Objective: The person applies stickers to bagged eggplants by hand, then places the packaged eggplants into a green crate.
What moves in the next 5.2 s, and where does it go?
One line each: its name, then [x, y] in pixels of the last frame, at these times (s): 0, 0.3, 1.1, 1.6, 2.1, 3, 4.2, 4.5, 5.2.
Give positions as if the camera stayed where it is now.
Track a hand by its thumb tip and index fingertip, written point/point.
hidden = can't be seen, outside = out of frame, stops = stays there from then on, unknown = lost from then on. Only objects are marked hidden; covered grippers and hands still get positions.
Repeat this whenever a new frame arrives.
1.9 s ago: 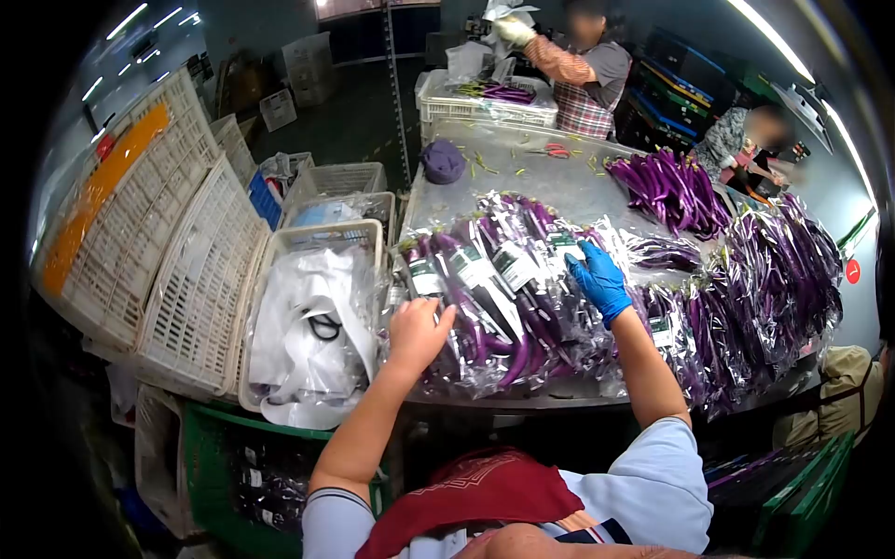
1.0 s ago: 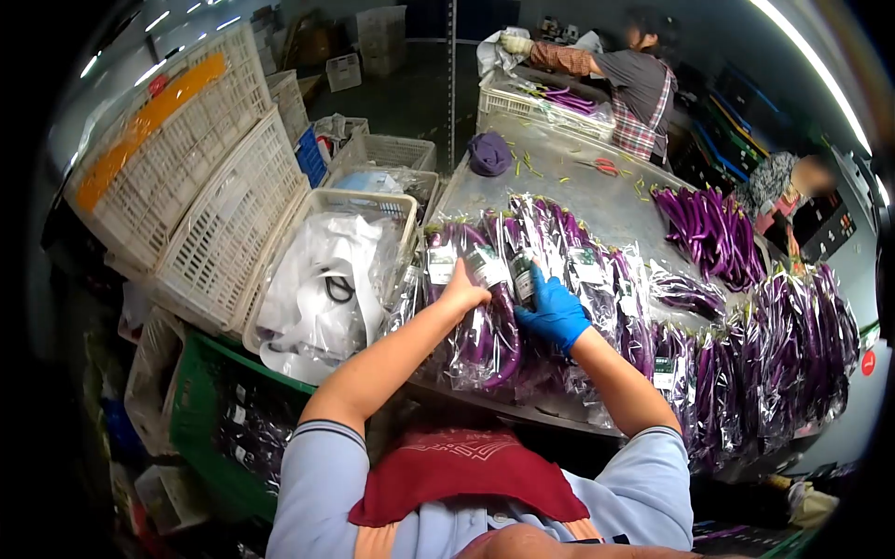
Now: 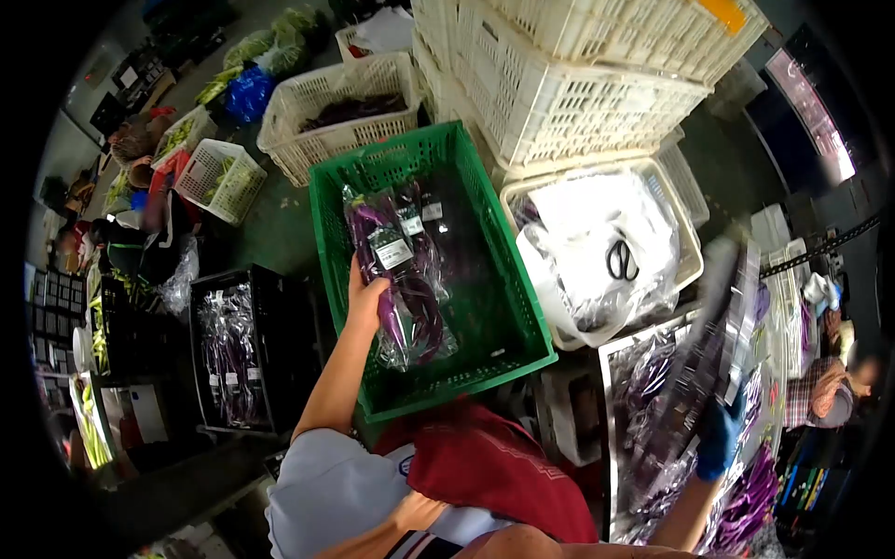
bag of purple eggplants: [396, 277] [392, 281] [416, 314] [427, 328] stops
bag of purple eggplants: [695, 377] [481, 307] [438, 334] [451, 357] [439, 362] stops
bag of purple eggplants: hidden hidden hidden hidden [700, 371] [697, 365] [361, 243] stops
bag of purple eggplants: hidden hidden hidden hidden hidden [696, 477] [404, 237] [410, 245] [410, 245]
left hand: [388, 282]/[370, 246] [376, 286]/[382, 247] [444, 313]/[452, 304] [459, 347]/[472, 329] [512, 343]/[519, 335] [692, 363]/[695, 374] [376, 251]/[362, 230] [411, 268]/[411, 249] [700, 416]/[704, 409]
right hand: [710, 405]/[734, 373] [489, 322]/[512, 287] [425, 347]/[454, 325] [468, 379]/[465, 368] [646, 436]/[654, 420] [729, 455]/[747, 448] [410, 262]/[417, 235] [467, 323]/[461, 303] [728, 430]/[728, 437]

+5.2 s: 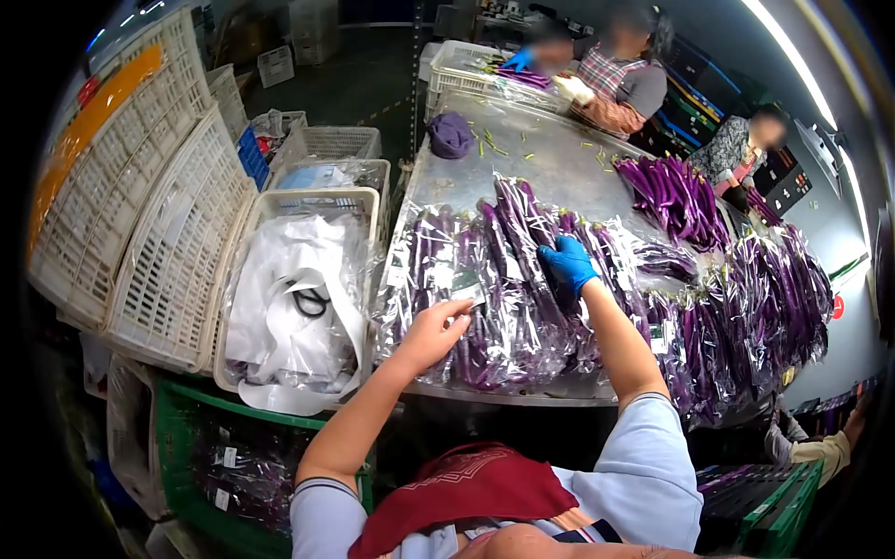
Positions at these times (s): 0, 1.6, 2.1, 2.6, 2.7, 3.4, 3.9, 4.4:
bag of purple eggplants: [538, 259] [229, 435] [240, 432] stops
bag of purple eggplants: hidden hidden hidden [422, 301] [422, 301] [465, 292] [196, 445] [291, 488]
bag of purple eggplants: hidden hidden hidden [518, 281] [518, 281] [599, 287] [595, 282] [605, 288]
left hand: [464, 321]/[466, 305] [215, 469]/[221, 455] [249, 472]/[231, 468] [288, 374]/[286, 361] [368, 349]/[368, 335] [453, 306]/[470, 302] [221, 488]/[200, 466] [299, 509]/[286, 498]
right hand: [541, 249]/[554, 246] [233, 462]/[221, 449] [251, 459]/[239, 446] [462, 312]/[470, 289] [509, 281]/[528, 264] [596, 256]/[601, 243] [628, 261]/[622, 269] [630, 264]/[622, 273]

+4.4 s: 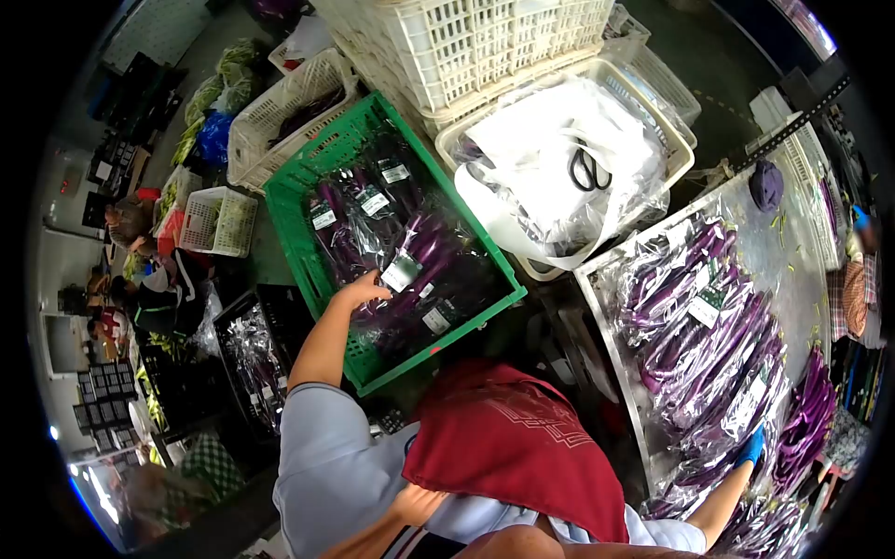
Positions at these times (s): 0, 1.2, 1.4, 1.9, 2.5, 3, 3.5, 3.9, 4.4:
bag of purple eggplants: [734, 412] [751, 354] [487, 218] [431, 306] [437, 318] stops
bag of purple eggplants: hidden hidden hidden [680, 278] [680, 278] [680, 278] [687, 281] [534, 224] [327, 216]
bag of purple eggplants: [692, 328] [692, 328] [692, 328] [692, 328] [692, 328] [692, 328] [719, 339] [658, 268] [358, 187]
left hand: [390, 296]/[387, 276] [462, 246]/[467, 223] [458, 241]/[471, 206] [433, 292]/[439, 300] [420, 290]/[426, 268] [681, 290]/[672, 261] [680, 283]/[681, 265] [491, 265]/[496, 224] [326, 235]/[323, 225]
right hand: [762, 422]/[751, 419] [788, 389]/[784, 377] [573, 275]/[566, 258] [513, 307]/[506, 297] [578, 358]/[576, 342] [698, 342]/[723, 345] [726, 354]/[722, 342] [660, 326]/[661, 277] [370, 184]/[368, 186]

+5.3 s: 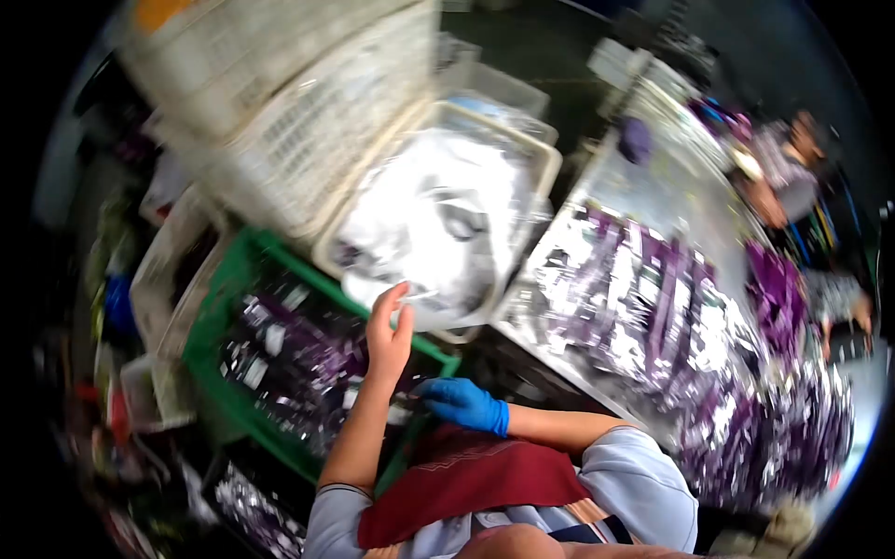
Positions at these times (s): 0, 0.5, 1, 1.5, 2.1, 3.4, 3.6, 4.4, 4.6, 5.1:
bag of purple eggplants: [559, 279] [579, 269] [351, 315] [305, 314] stops
bag of purple eggplants: hidden [612, 284] [612, 284] [612, 284] [612, 284] [352, 336] [346, 393] [370, 395] [372, 398] [375, 402]
bag of purple eggplants: hidden hidden hidden hidden [670, 307] [688, 317] [597, 292] [438, 345] [432, 352] [438, 339]
left hand: [405, 310]/[400, 289] [576, 274]/[557, 259] [351, 359]/[333, 336] [303, 308]/[297, 317] [350, 272]/[340, 257] [314, 354]/[328, 349] [301, 400]/[313, 399] [348, 419]/[350, 400] [349, 421]/[355, 411] [355, 426]/[368, 413]
right hand: [430, 403]/[415, 392] [600, 305]/[598, 295] [594, 306]/[593, 296] [594, 307]/[592, 300] [601, 337]/[599, 321] [719, 324]/[713, 312] [649, 306]/[646, 291] [479, 353]/[472, 342] [469, 357]/[467, 337] [475, 334]/[473, 324]

